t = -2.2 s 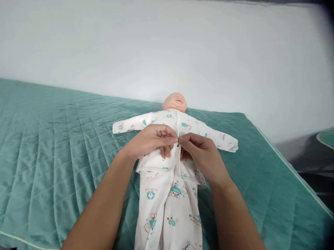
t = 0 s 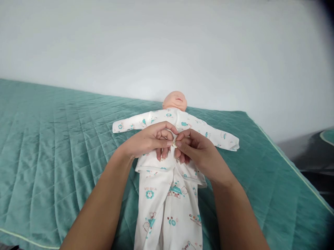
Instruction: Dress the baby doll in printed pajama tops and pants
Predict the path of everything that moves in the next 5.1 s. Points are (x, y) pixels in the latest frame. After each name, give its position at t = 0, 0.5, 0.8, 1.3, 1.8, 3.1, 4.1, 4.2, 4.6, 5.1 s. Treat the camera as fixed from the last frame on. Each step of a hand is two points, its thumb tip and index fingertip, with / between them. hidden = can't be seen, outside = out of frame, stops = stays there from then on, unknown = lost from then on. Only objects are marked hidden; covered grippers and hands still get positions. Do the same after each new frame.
white printed pajama top: (175, 132) (174, 130) (175, 131) (176, 132) (172, 132) (175, 140) (174, 141) (175, 142) (171, 140) (171, 140)
left hand: (175, 144)/(178, 135) (175, 144)/(173, 144) (179, 144)/(172, 147) (180, 142)/(172, 145) (179, 138)/(166, 144) (177, 131)/(179, 118) (176, 120)/(182, 112) (176, 120)/(182, 111) (144, 126)/(145, 117) (117, 131)/(119, 120)
right hand: (175, 140)/(177, 142) (175, 138)/(176, 141) (176, 136)/(179, 139) (188, 130)/(191, 132) (174, 145)/(173, 135) (182, 135)/(185, 117) (179, 124)/(178, 112) (179, 128)/(179, 113) (197, 144)/(201, 127) (228, 156)/(232, 146)

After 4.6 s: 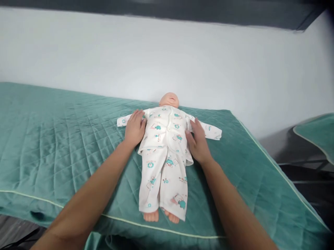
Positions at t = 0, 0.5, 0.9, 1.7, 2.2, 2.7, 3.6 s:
white printed pajama pants: (164, 181) (164, 181) (164, 181) (164, 181) (159, 174) (162, 176) (164, 176)
left hand: (145, 119)/(146, 112) (123, 125)/(124, 116) (118, 124)/(120, 116) (137, 208)/(139, 195) (133, 210)/(137, 208) (150, 224)/(158, 211) (157, 222)/(165, 219)
right hand: (187, 132)/(191, 120) (213, 143)/(218, 136) (213, 144)/(218, 137) (173, 229)/(178, 202) (159, 215)/(155, 215) (184, 220)/(185, 202) (188, 228)/(184, 229)

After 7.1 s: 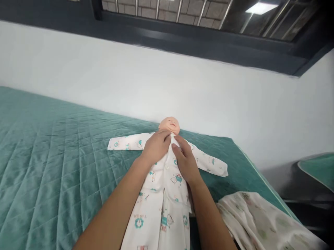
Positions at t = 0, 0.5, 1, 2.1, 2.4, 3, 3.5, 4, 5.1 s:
left hand: (171, 135)/(176, 135) (165, 137)/(173, 135) (165, 137)/(174, 134) (166, 136)/(173, 135) (167, 137)/(174, 135) (167, 137)/(175, 136) (166, 138)/(176, 138) (167, 137)/(176, 136) (169, 150)/(171, 149)
right hand: (176, 144)/(176, 136) (173, 146)/(172, 137) (172, 144)/(170, 137) (174, 144)/(172, 136) (174, 144)/(172, 136) (173, 144)/(171, 138) (175, 143)/(177, 136) (177, 144)/(178, 139) (176, 152)/(171, 150)

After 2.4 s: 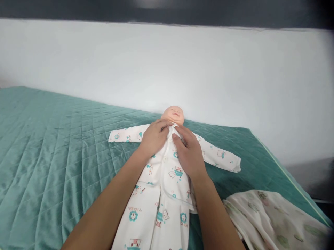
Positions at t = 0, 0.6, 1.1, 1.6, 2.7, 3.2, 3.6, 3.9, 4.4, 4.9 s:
left hand: (167, 127)/(176, 125) (167, 127)/(177, 126) (166, 129)/(179, 128) (167, 128)/(178, 126) (168, 141)/(171, 140) (168, 139)/(171, 139) (169, 141)/(169, 144) stops
right hand: (174, 134)/(173, 126) (174, 135)/(172, 129) (175, 133)/(179, 126) (178, 135)/(179, 130) (176, 144)/(170, 142) (174, 145)/(172, 143) (173, 141)/(172, 144) stops

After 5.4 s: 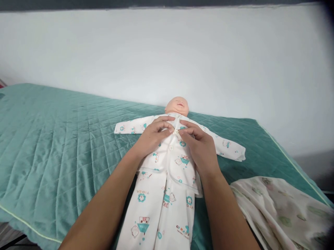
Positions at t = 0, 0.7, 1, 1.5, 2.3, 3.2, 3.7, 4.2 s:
left hand: (173, 129)/(174, 134) (173, 129)/(174, 134) (173, 130)/(175, 134) (172, 129)/(175, 129) (176, 140)/(172, 145) (172, 151)/(168, 151) stops
right hand: (181, 131)/(179, 135) (181, 132)/(178, 135) (179, 133)/(178, 136) (183, 131)/(181, 134) (183, 131)/(181, 136) (176, 147)/(173, 154) (175, 147)/(172, 150) (173, 151)/(173, 151)

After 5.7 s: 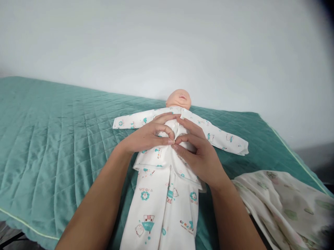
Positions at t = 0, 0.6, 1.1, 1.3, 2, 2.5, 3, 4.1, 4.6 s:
white printed pajama top: (175, 138) (176, 137) (194, 126) (197, 125) (200, 132) (208, 136) (203, 122) (150, 139) (147, 148)
baby doll: (178, 100) (178, 100) (178, 100) (178, 100) (178, 100) (178, 100) (179, 100) (199, 96) (188, 103)
left hand: (176, 142)/(174, 144) (175, 146)/(173, 142) (156, 113)/(151, 112) (156, 118)/(153, 113) (155, 114)/(158, 109) (145, 112)/(151, 109) (147, 111)/(148, 111) (134, 117)/(139, 110) (150, 119)/(154, 109)
right hand: (175, 144)/(174, 146) (175, 142)/(176, 144) (200, 126)/(202, 128) (194, 129)/(197, 129) (202, 124)/(199, 118) (219, 122)/(211, 120) (150, 120)/(149, 117) (168, 111)/(166, 104) (163, 113)/(161, 109)

